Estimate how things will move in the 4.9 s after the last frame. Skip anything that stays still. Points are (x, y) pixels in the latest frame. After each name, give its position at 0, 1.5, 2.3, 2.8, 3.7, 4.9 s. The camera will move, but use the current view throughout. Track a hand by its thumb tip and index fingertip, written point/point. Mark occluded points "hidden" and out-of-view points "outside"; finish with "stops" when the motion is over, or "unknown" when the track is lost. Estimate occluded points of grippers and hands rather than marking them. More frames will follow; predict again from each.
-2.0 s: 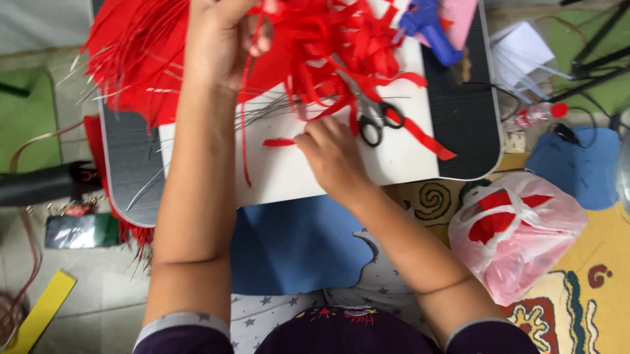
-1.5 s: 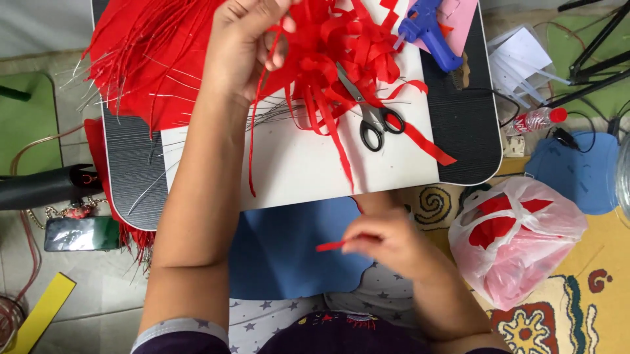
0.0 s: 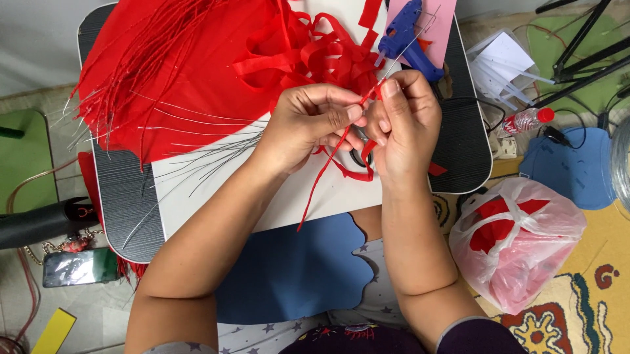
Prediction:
thin wire wrapped in red ribbon: (338, 146) (305, 164) (301, 149) (348, 91) (318, 41) (319, 63)
short red ribbon strip: (377, 93) (369, 108) (359, 82) (364, 76) (319, 43) (321, 61)
left hand: (358, 110)/(361, 102) (352, 118)/(359, 119) (340, 98)/(353, 106) (342, 101)/(351, 97) (300, 55)/(303, 36) (314, 66)/(316, 87)
right hand: (394, 82)/(388, 84) (370, 85)/(379, 88) (364, 87)/(365, 74) (367, 78)/(369, 75) (327, 54)/(327, 45) (323, 65)/(324, 56)

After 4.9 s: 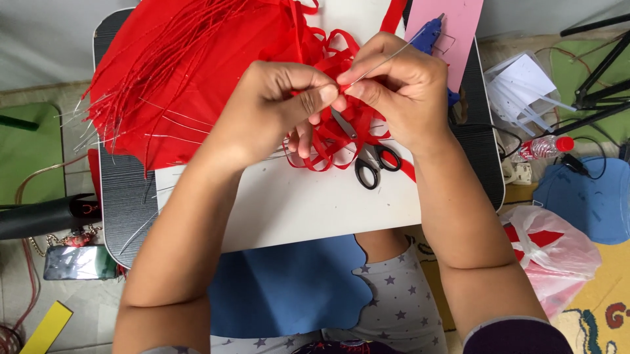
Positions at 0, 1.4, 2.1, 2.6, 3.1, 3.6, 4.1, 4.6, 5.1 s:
thin wire wrapped in red ribbon: (340, 88) (290, 180) (282, 192) (269, 181) (205, 133) (267, 60) (259, 40) (285, 41) (288, 33)
short red ribbon strip: (343, 87) (347, 106) (351, 127) (359, 93) (337, 91) (346, 101) (351, 107) (310, 112) (328, 85)
left hand: (335, 93)/(335, 112) (334, 116)/(345, 124) (340, 133)/(350, 145) (325, 129)/(317, 73) (337, 91)/(335, 84) (323, 80)/(319, 98) (312, 54)/(299, 67) (308, 74)/(305, 85) (314, 67)/(301, 72)
right hand: (344, 89)/(346, 81) (345, 99)/(360, 99) (352, 130)/(343, 106) (370, 88)/(367, 90) (345, 93)/(344, 92) (359, 90)/(361, 84) (391, 87)/(353, 42) (324, 115)/(311, 114) (335, 85)/(336, 82)

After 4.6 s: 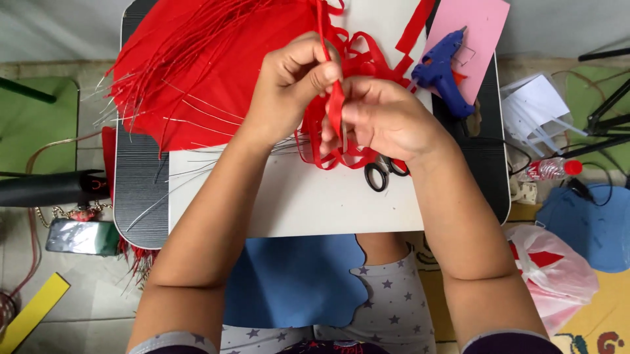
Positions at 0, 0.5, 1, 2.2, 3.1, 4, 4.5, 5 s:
thin wire wrapped in red ribbon: (322, 34) (323, 28) (271, 28) (333, 55) (336, 58) (329, 61) (342, 80) (334, 68)
short red ribbon strip: (336, 106) (354, 83) (338, 75) (355, 113) hidden hidden hidden hidden
left hand: (340, 69)/(335, 80) (345, 63)/(332, 66) (331, 57)/(328, 71) (359, 102)/(358, 109) (341, 76)/(347, 59) (334, 81)/(332, 68) (333, 67)/(344, 52) (344, 83)/(335, 81)
right hand: (349, 110)/(336, 108) (359, 83)/(361, 82) (340, 95)/(332, 86) (364, 114)/(353, 114) (351, 107)/(345, 109) (337, 111)/(336, 114) (339, 115)/(340, 120) (339, 117)/(339, 117)

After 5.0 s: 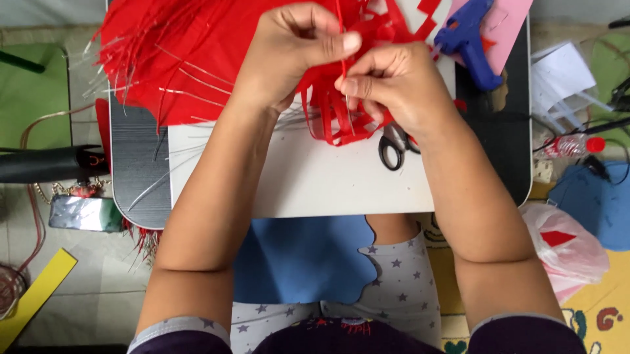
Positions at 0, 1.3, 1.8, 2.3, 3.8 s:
thin wire wrapped in red ribbon: (341, 25) (355, 45) (351, 52) (346, 37) (344, 40)
left hand: (352, 43)/(341, 41) (350, 26)/(367, 21) (356, 34)/(351, 37) (359, 47)/(358, 47) (345, 58)/(354, 46)
right hand: (344, 86)/(344, 86) (353, 75)/(354, 85) (354, 72)/(353, 78) (347, 76)/(343, 82) (369, 71)/(364, 71)

